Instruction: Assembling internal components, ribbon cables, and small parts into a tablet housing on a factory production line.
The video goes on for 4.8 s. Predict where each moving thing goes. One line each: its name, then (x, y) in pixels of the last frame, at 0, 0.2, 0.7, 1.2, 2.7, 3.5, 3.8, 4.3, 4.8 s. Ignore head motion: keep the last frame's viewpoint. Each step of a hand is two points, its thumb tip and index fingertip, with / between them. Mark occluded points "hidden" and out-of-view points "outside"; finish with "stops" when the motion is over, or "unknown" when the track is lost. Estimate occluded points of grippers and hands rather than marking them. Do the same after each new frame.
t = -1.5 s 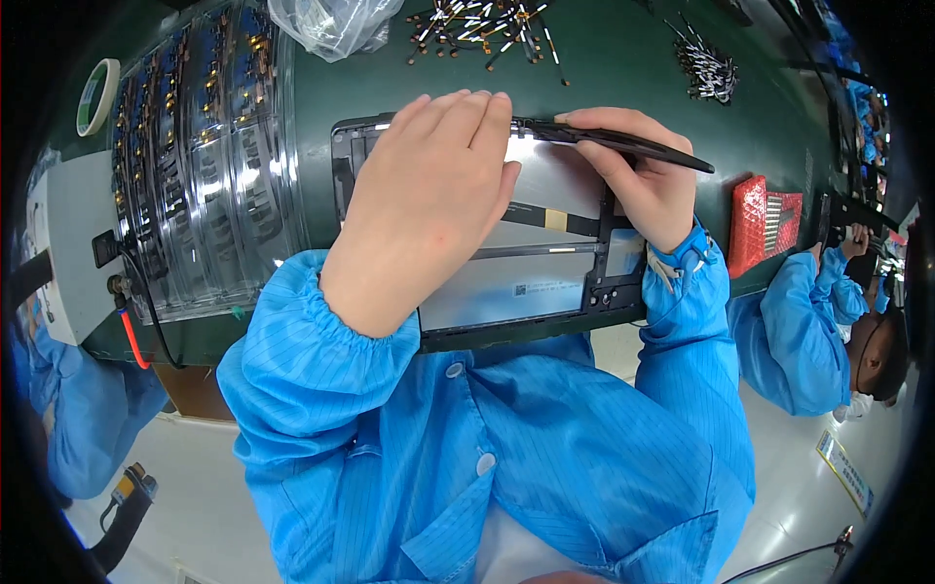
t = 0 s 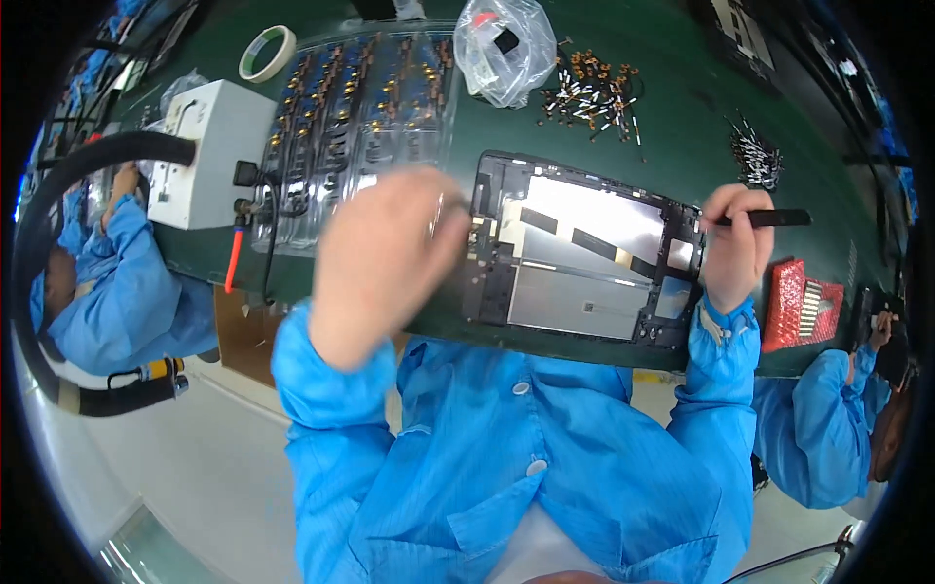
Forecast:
black tweezers: (760, 219) (788, 254) (777, 375) (744, 383) (587, 387) (637, 359) (626, 364) (628, 371) (603, 409)
left hand: (450, 219)/(450, 189) (373, 91)/(367, 76) (340, 79)/(342, 66) (288, 89)/(284, 70) (543, 337)/(565, 330) (252, 335)/(250, 330) (537, 290)/(534, 242) (556, 333)/(574, 317) (555, 308)/(557, 299)
right hand: (734, 210)/(730, 211) (751, 229)/(751, 235) (754, 331)/(750, 329) (727, 349)/(709, 340) (563, 351)/(569, 337) (590, 353)/(582, 333) (577, 361)/(566, 345) (569, 346)/(577, 319) (570, 333)/(588, 317)

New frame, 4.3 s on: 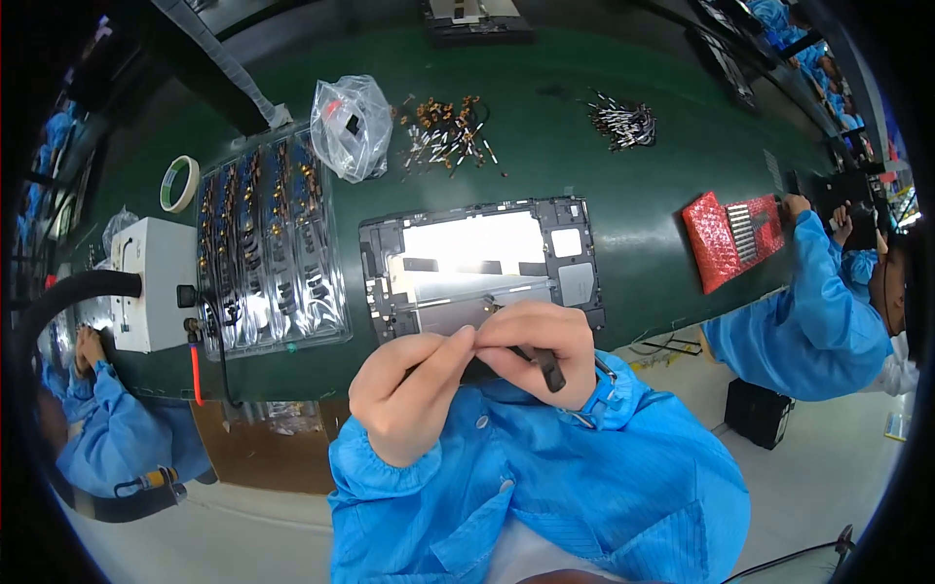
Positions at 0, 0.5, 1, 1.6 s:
black tweezers: (545, 364) (528, 404) (547, 388) (564, 371)
black L-shaped ribbon cable: (492, 310) (489, 312) (477, 310) (446, 361)
left hand: (465, 353)/(464, 333) (453, 332)/(444, 323) (472, 319)/(460, 307) (364, 356)/(371, 345)
right hand: (482, 361)/(475, 335) (474, 349)/(475, 328) (486, 336)/(484, 312) (496, 363)/(489, 346)

